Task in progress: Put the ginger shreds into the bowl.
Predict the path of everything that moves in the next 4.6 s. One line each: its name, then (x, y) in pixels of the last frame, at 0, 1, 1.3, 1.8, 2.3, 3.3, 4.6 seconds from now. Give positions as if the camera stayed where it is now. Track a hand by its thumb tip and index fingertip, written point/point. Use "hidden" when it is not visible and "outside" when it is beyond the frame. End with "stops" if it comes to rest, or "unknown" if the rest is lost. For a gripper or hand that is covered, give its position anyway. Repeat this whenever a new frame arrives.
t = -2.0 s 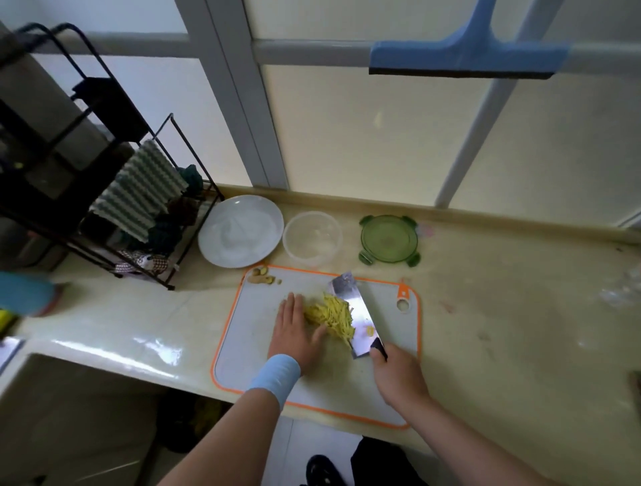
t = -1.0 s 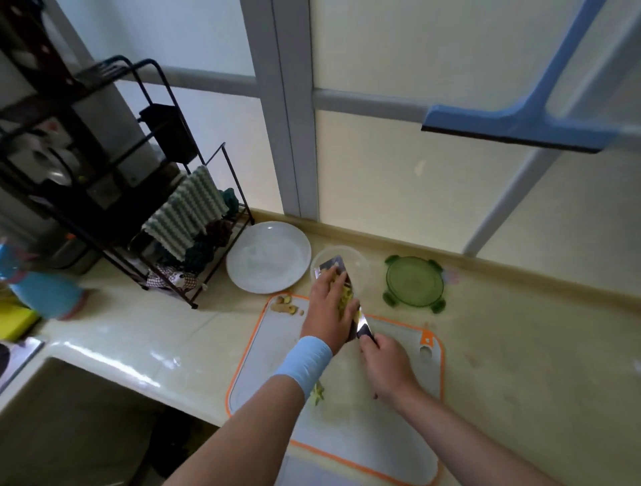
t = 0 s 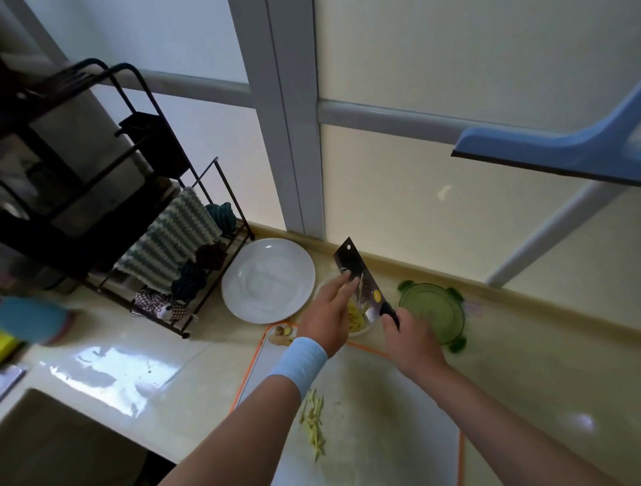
steel cleaver with black handle: (365, 287) (364, 325) (383, 400) (344, 434) (370, 432) (334, 373) (370, 303)
left hand: (342, 305)/(354, 276) (303, 360)/(311, 346) (335, 451)/(329, 395) (301, 423)/(295, 385) (305, 432)/(303, 392) (329, 357)/(321, 320) (343, 335)/(356, 304)
right hand: (386, 314)/(392, 332) (394, 360)/(397, 371) (408, 448)/(420, 463) outside (373, 484)/outside (338, 412)/(334, 422) (388, 330)/(388, 337)

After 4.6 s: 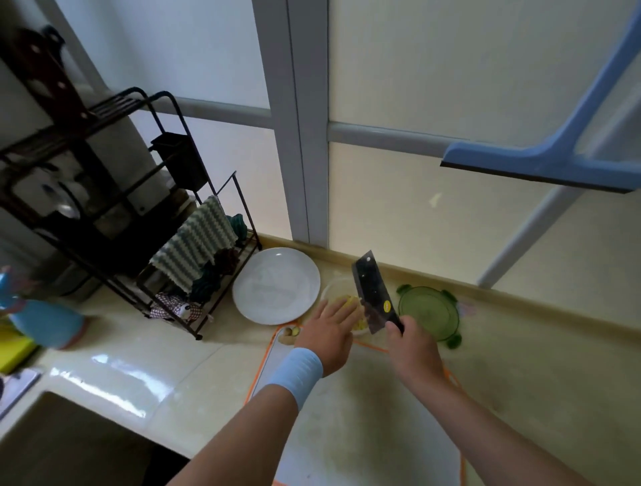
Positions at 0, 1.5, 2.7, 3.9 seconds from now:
steel cleaver with black handle: (375, 297) (337, 349) (324, 369) (310, 400)
bunch of ginger ends and peel scraps: (288, 335) (294, 338) (287, 376) (293, 350)
left hand: (350, 328)/(361, 301) (281, 347)/(294, 336) (282, 373)/(287, 353) (305, 418)/(311, 411)
right hand: (392, 320)/(391, 327) (360, 379)/(375, 380) (348, 398)/(364, 399) (336, 415)/(330, 405)

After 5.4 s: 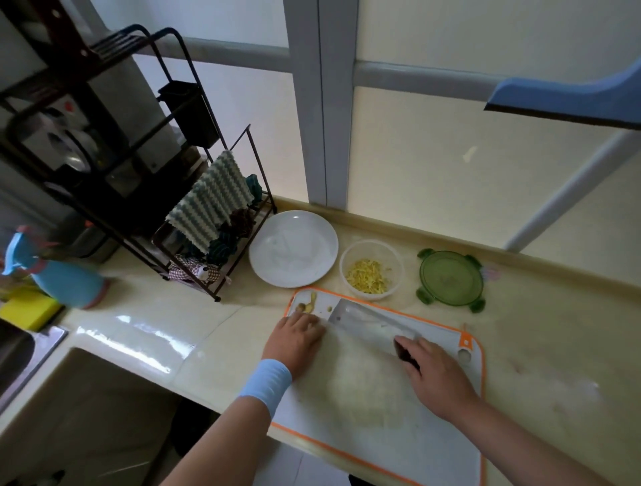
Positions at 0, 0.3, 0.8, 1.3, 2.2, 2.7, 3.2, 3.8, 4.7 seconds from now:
steel cleaver with black handle: (379, 332) (377, 344) (382, 352) stops
clear plastic bowl: (372, 270) (372, 270) (372, 270) (372, 270) (372, 270) (372, 270) (372, 270) (367, 272) (435, 278)
green plastic lid: (451, 279) (451, 279) (451, 279) (449, 283) (389, 253) (369, 266) (371, 271) (366, 271) (436, 273)
left hand: (320, 344)/(322, 339) (346, 312)/(348, 304) (384, 278)/(396, 270) (389, 297)/(392, 289) (355, 241)/(360, 237) (344, 262)/(339, 258) (344, 264)/(338, 265) (359, 260)/(361, 233) (410, 279)/(401, 260)
right hand: (405, 366)/(398, 342) (402, 374)/(400, 364) (417, 299)/(431, 270) (443, 308)/(420, 291) (398, 220)/(423, 223) (394, 256)/(403, 246) (401, 261)/(403, 255) (370, 300)/(374, 248) (452, 303)/(434, 261)

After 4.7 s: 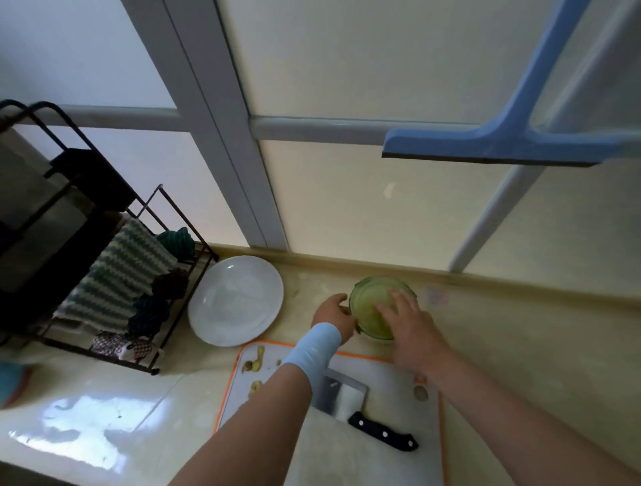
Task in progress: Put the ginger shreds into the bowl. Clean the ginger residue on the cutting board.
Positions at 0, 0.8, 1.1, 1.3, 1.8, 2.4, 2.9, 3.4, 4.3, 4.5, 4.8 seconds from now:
steel cleaver with black handle: (346, 400) (346, 400) (346, 400) (346, 400) (346, 400) (343, 390) (336, 403) (385, 385) (314, 374) (294, 394) (302, 384)
clear plastic bowl: (383, 313) (441, 308) stops
green plastic lid: (383, 308) (441, 300) stops
bunch of ginger ends and peel scraps: (254, 373) (254, 373) (254, 373) (254, 373) hidden hidden hidden hidden (255, 436) (255, 435) (250, 461)
left hand: (355, 320)/(347, 299) (290, 336)/(293, 316) (259, 343)/(272, 330) (265, 351)/(274, 337) (263, 391)/(267, 391) (261, 418)/(274, 386) (262, 401)/(261, 366) (296, 392)/(286, 353) (264, 463)/(244, 413) (271, 473)/(239, 423) (253, 482)/(215, 438)
right hand: (399, 341)/(377, 297) (321, 340)/(312, 317) (308, 309)/(297, 299) (299, 294)/(288, 290) (274, 355)/(275, 357) (328, 419)/(376, 389) (331, 462)/(347, 468) (397, 440)/(400, 435) (330, 419)/(329, 415) (321, 430)/(314, 423) (325, 429)/(324, 429)

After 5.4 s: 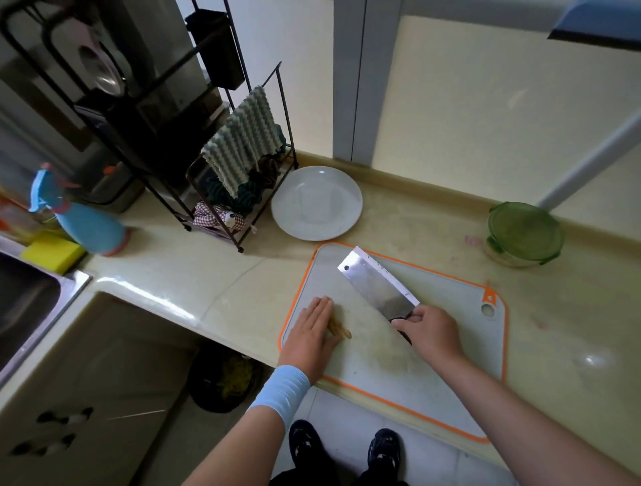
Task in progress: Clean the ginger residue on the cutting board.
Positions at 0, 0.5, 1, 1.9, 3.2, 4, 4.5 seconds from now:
bunch of ginger ends and peel scraps: (338, 328) (330, 323) (312, 317) (273, 320) hidden hidden hidden
left hand: (340, 333)/(329, 298) (320, 347)/(322, 295) (312, 325)/(319, 319) (281, 301)/(284, 309) (126, 354)/(139, 342) (268, 322)/(274, 315) (316, 323)/(317, 319)
right hand: (395, 325)/(405, 327) (342, 340)/(354, 319) (327, 329)/(319, 329) (310, 328)/(307, 323) (138, 353)/(130, 355) (302, 316)/(292, 313) (329, 313)/(327, 312)

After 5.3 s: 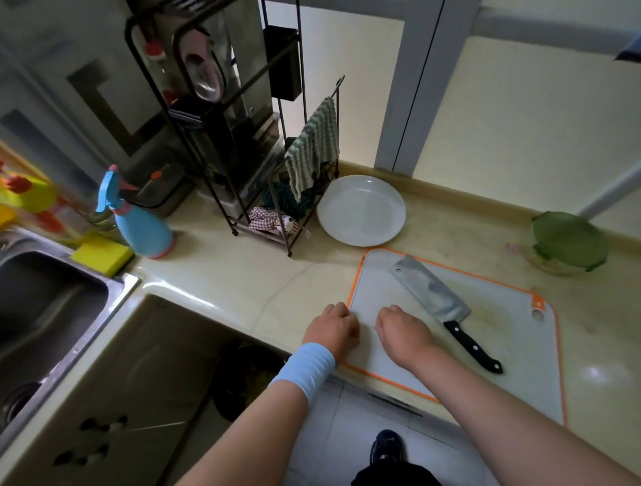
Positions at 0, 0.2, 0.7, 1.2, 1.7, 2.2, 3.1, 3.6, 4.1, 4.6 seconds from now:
steel cleaver with black handle: (439, 299) (439, 299) (439, 299) (439, 299) (439, 299) (439, 299) (439, 299) (439, 299) (434, 299) (437, 233)
green and white striped cloth: (312, 146) (312, 146) (312, 146) (312, 146) (312, 146) (313, 149) (351, 175) (363, 254) (392, 297) (393, 215)
left hand: (355, 334)/(353, 328) (352, 332)/(348, 327) (345, 329)/(340, 320) (249, 331)/(254, 331) (189, 325)/(201, 318) (261, 175)/(267, 170) (342, 101)/(351, 101) (402, 205)/(389, 220) (414, 254)/(410, 264) (427, 155)/(424, 165)
right hand: (381, 323)/(381, 323) (377, 319)/(377, 315) (374, 324)/(373, 323) (260, 335)/(258, 328) (208, 331)/(204, 335) (301, 177)/(299, 171) (352, 97)/(357, 111) (434, 240)/(440, 251) (460, 344)/(467, 328) (488, 230)/(496, 247)

